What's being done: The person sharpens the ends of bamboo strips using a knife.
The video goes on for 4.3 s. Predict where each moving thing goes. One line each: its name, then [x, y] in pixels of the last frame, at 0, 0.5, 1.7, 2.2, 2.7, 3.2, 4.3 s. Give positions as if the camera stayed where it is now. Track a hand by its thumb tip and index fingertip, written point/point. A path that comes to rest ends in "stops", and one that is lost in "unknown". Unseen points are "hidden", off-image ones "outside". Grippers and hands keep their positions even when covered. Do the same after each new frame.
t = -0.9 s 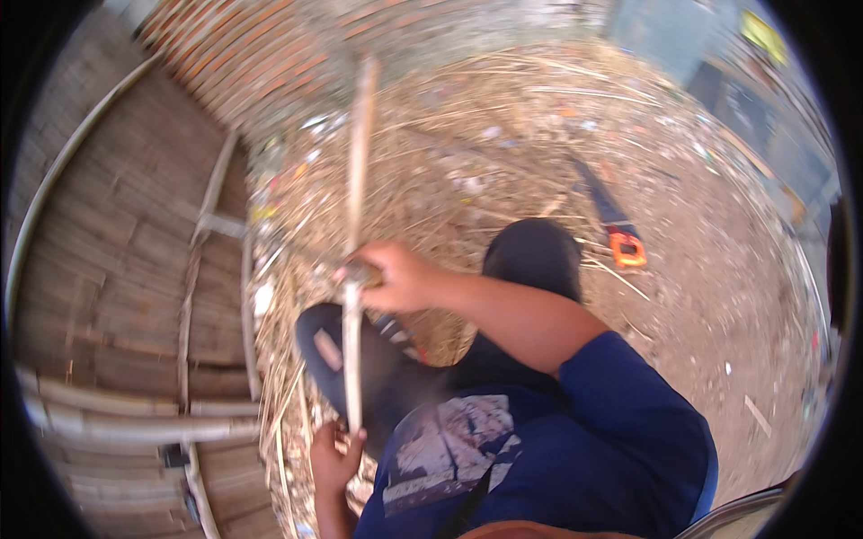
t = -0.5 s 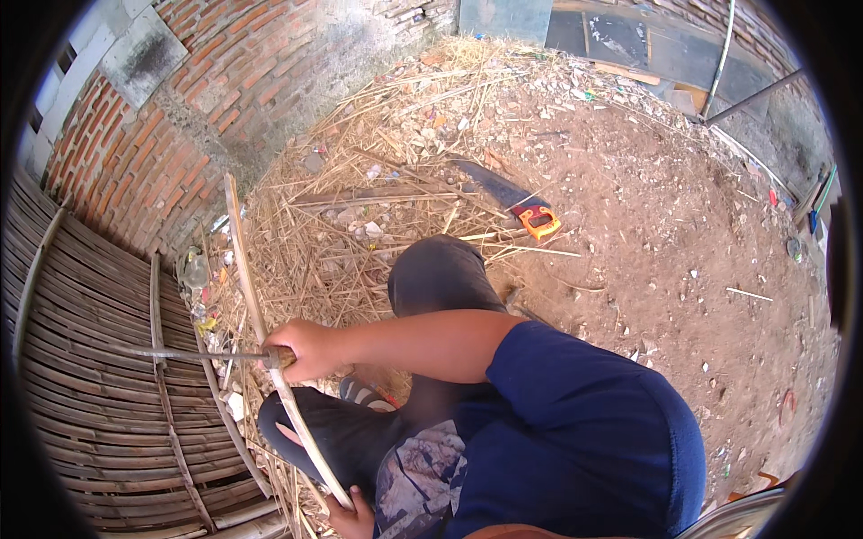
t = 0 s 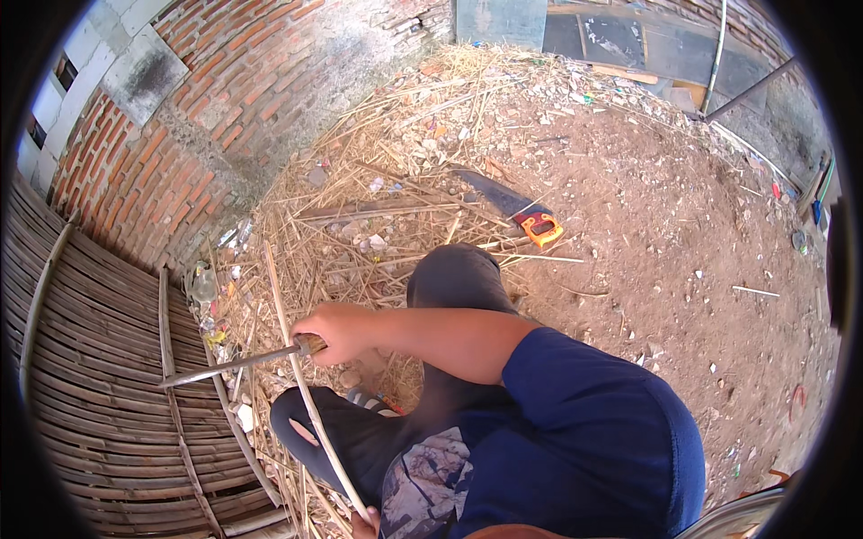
long pale bamboo strip: [299, 377] [304, 391] [314, 391] [318, 389] [319, 389] [317, 390] [322, 385]
large knife with wooden handle: [245, 362] [284, 403] [273, 314] [290, 383] [315, 425] stops
left hand: [358, 504]/[356, 509] [367, 510]/[371, 515] [375, 512]/[385, 521] stops
right hand: [319, 360]/[302, 344] [339, 370]/[327, 357] [328, 337]/[326, 326] [340, 357]/[330, 351] [342, 370]/[332, 367] stops

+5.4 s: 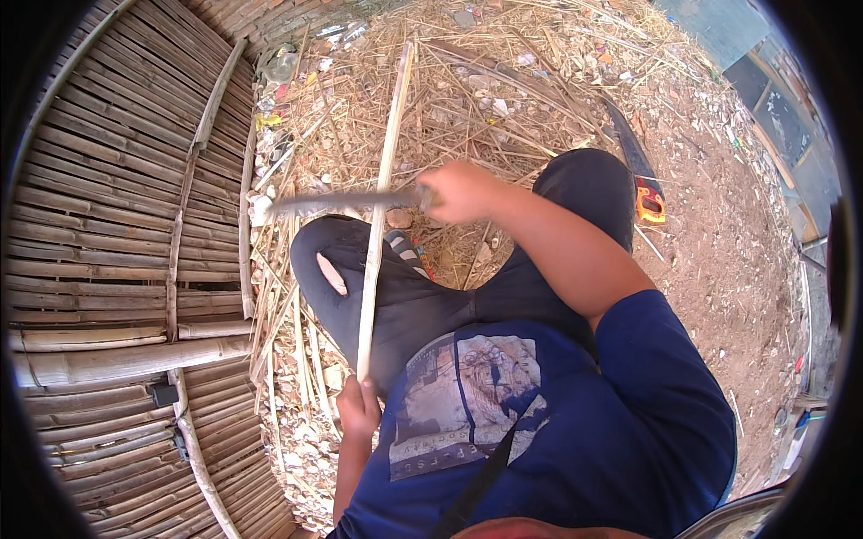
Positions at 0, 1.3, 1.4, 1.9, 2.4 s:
large knife with wooden handle: [355, 199] [365, 269] [364, 206] [364, 265] [350, 241]
right hand: [430, 209]/[426, 196] [435, 229]/[421, 217] [435, 203]/[428, 187] [438, 226]/[427, 216] [432, 224]/[423, 212]

